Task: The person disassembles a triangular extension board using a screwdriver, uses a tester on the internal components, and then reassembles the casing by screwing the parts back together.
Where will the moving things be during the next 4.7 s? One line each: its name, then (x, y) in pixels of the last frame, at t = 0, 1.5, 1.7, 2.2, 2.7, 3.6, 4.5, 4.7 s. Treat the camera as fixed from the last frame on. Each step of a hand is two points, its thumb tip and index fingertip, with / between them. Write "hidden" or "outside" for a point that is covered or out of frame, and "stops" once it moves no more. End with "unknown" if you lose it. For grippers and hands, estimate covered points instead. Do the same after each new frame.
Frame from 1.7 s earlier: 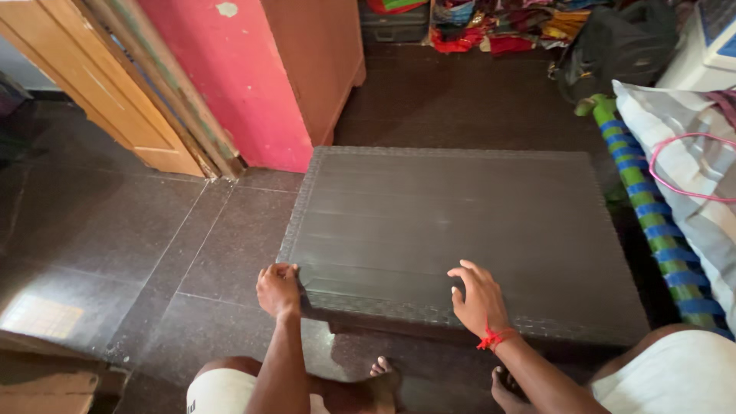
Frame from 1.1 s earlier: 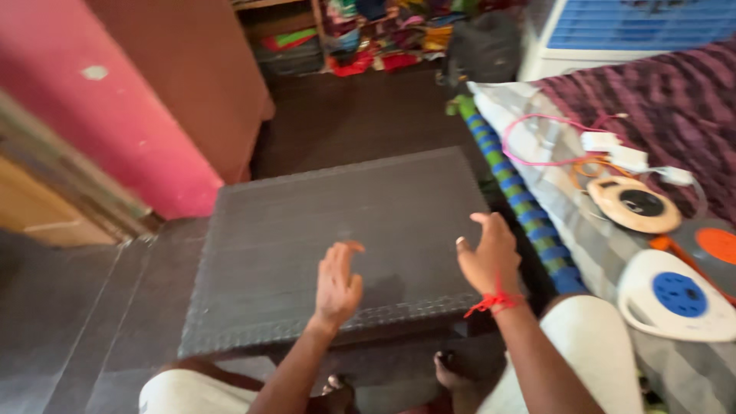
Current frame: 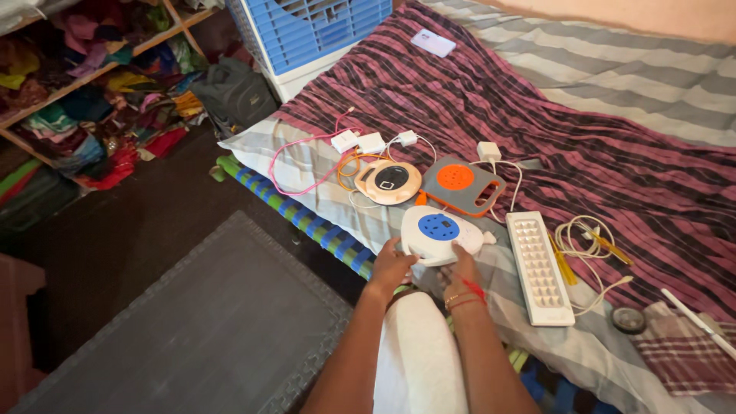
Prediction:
white triangular extension board with blue sockets: (440, 235) outside outside (215, 412) (226, 396) (233, 368) stops
left hand: (418, 258)/(403, 239) outside outside outside outside (425, 322)/(415, 276) (507, 335)/(509, 305) (513, 335)/(514, 304)
right hand: (455, 244)/(449, 250) (277, 380)/(274, 346) (275, 386)/(272, 356) outside/(207, 399) outside/(236, 401) (489, 329)/(497, 298) (586, 248)/(598, 252) (539, 275)/(560, 282)

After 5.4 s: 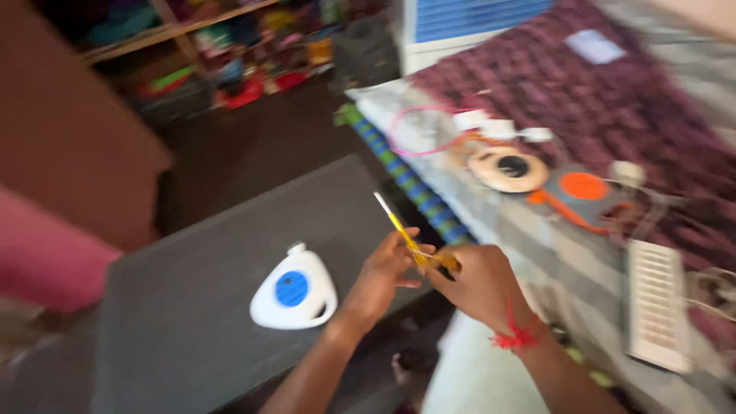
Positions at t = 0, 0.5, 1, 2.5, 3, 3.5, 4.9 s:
white triangular extension board with blue sockets: (293, 292) (293, 292) (293, 292) (242, 305) (271, 335) (287, 330) (307, 314)
amber-handled screwdriver: (440, 260) (335, 252) (341, 258) (326, 282) (313, 285) (301, 294) (280, 309)
yellow tester screwdriver: (401, 230) (293, 260) (316, 251) (328, 256) stops
left hand: (409, 253)/(416, 232) (269, 352)/(275, 323) (288, 353)/(281, 329) (184, 315)/(189, 315) (203, 341)/(213, 340) (224, 354)/(228, 350) (257, 360)/(264, 354)
right hand: (426, 270)/(436, 268) (335, 267)/(350, 269) (341, 263)/(355, 266) (334, 288)/(335, 291) (321, 293)/(322, 294) (310, 301)/(307, 297) (287, 320)/(282, 310)

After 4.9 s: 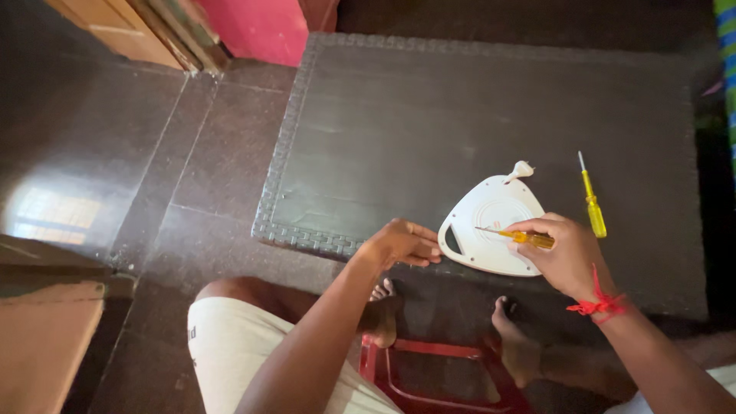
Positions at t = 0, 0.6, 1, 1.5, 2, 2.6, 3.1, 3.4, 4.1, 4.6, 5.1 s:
white triangular extension board with blue sockets: (492, 227) (501, 221) (496, 211) (497, 201) (500, 199) stops
amber-handled screwdriver: (523, 237) (521, 221) (528, 213) (479, 215) (476, 212) (472, 214) (462, 219) (462, 218) (460, 233) (452, 232) (453, 227)
left hand: (436, 247)/(441, 242) (451, 246)/(449, 244) (456, 243)/(453, 236) stops
right hand: (512, 246)/(510, 229) (526, 217)/(523, 213) (521, 217)/(519, 209) (471, 220)/(471, 208) (466, 215)/(469, 209) (455, 221)/(461, 211) (451, 226)/(447, 214) (461, 220)/(453, 193) (469, 228)/(461, 202) (460, 228)/(451, 210) (456, 226)/(454, 211)

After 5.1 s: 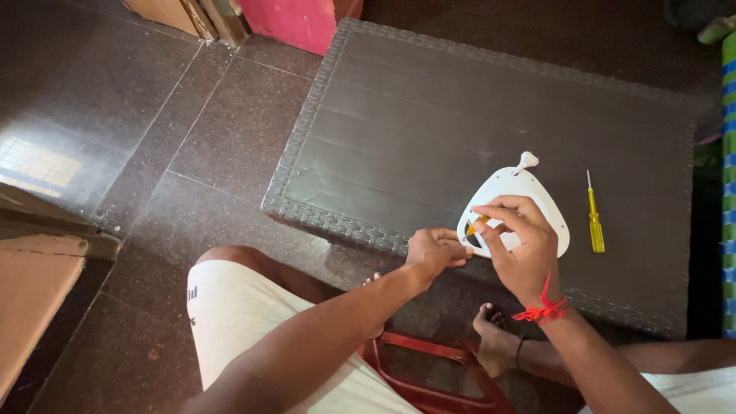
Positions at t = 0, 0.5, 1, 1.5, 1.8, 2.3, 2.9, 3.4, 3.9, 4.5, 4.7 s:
amber-handled screwdriver: (475, 225) (475, 232) (478, 228) (473, 232) (480, 226) (475, 227) (475, 232) (529, 209) (517, 225) (513, 229) (513, 229)
right hand: (478, 225)/(478, 210) (481, 223)/(478, 207) (489, 223)/(483, 203) (476, 230)/(470, 210) (491, 220)/(482, 202) (486, 224)/(473, 204) (481, 225)/(474, 207) (528, 209)/(528, 189) (506, 225)/(507, 211) (502, 228)/(502, 215) (503, 230)/(501, 216)

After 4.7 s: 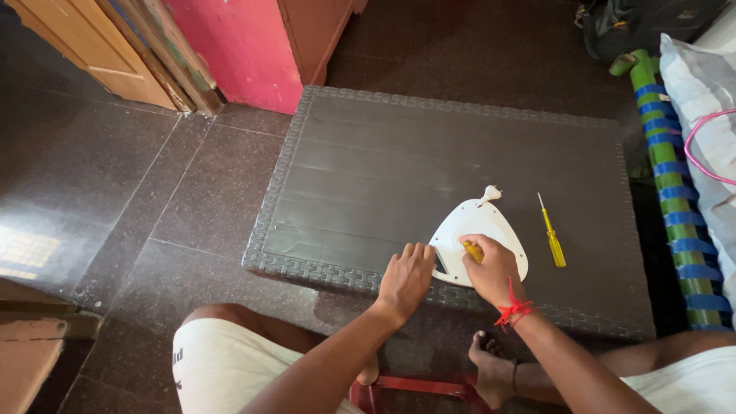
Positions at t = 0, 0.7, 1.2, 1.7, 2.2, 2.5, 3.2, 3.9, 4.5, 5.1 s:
amber-handled screwdriver: (474, 251) (473, 252) (473, 252) (472, 252) (475, 252) (476, 252) (473, 250) (452, 267) stops
left hand: (433, 265)/(427, 257) (419, 271)/(425, 264) (424, 268)/(423, 261) (425, 268)/(426, 258) (435, 266)/(436, 265) (430, 265)/(433, 266) (425, 262)/(427, 259) (434, 265)/(438, 270) stops
right hand: (465, 252)/(461, 240) (463, 253)/(462, 241) (464, 254)/(462, 241) (465, 255)/(462, 241) (467, 256)/(464, 242) (469, 254)/(465, 241) (465, 255)/(464, 241) (446, 270)/(443, 265) (443, 273)/(446, 269) (439, 274)/(449, 267)

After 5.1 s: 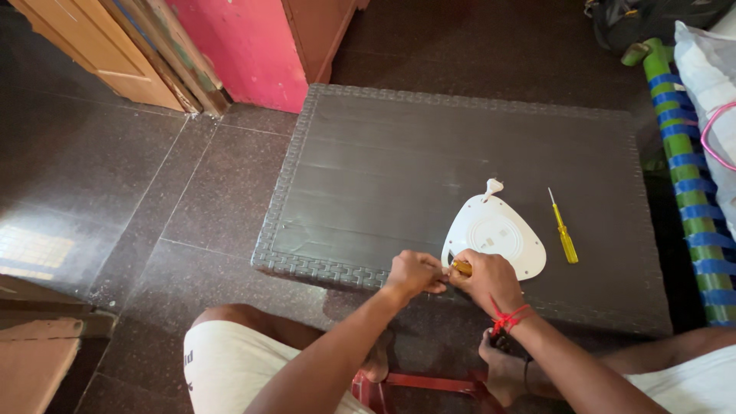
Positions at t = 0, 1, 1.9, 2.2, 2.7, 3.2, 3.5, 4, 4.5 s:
amber-handled screwdriver: (461, 267) (471, 250) (448, 229) (416, 239) (346, 230) (400, 232) (496, 230) (588, 256) (556, 259)
small metal screw: hidden (371, 232) (295, 227) (275, 226) (276, 220) (279, 219) (288, 223) (305, 231) (305, 231)
left hand: (447, 267)/(443, 269) (369, 222)/(374, 219) (279, 219)/(280, 224) (277, 213)/(280, 213) (288, 210)/(290, 211) (278, 207)/(281, 201) (299, 210)/(308, 206) (427, 275)/(421, 256) (443, 258)/(421, 235)
right hand: (448, 271)/(459, 265) (459, 254)/(453, 250) (466, 239)/(458, 231) (433, 244)/(427, 237) (357, 235)/(352, 232) (417, 237)/(407, 231) (511, 234)/(498, 230) (604, 230)/(589, 249) (537, 256)/(529, 252)

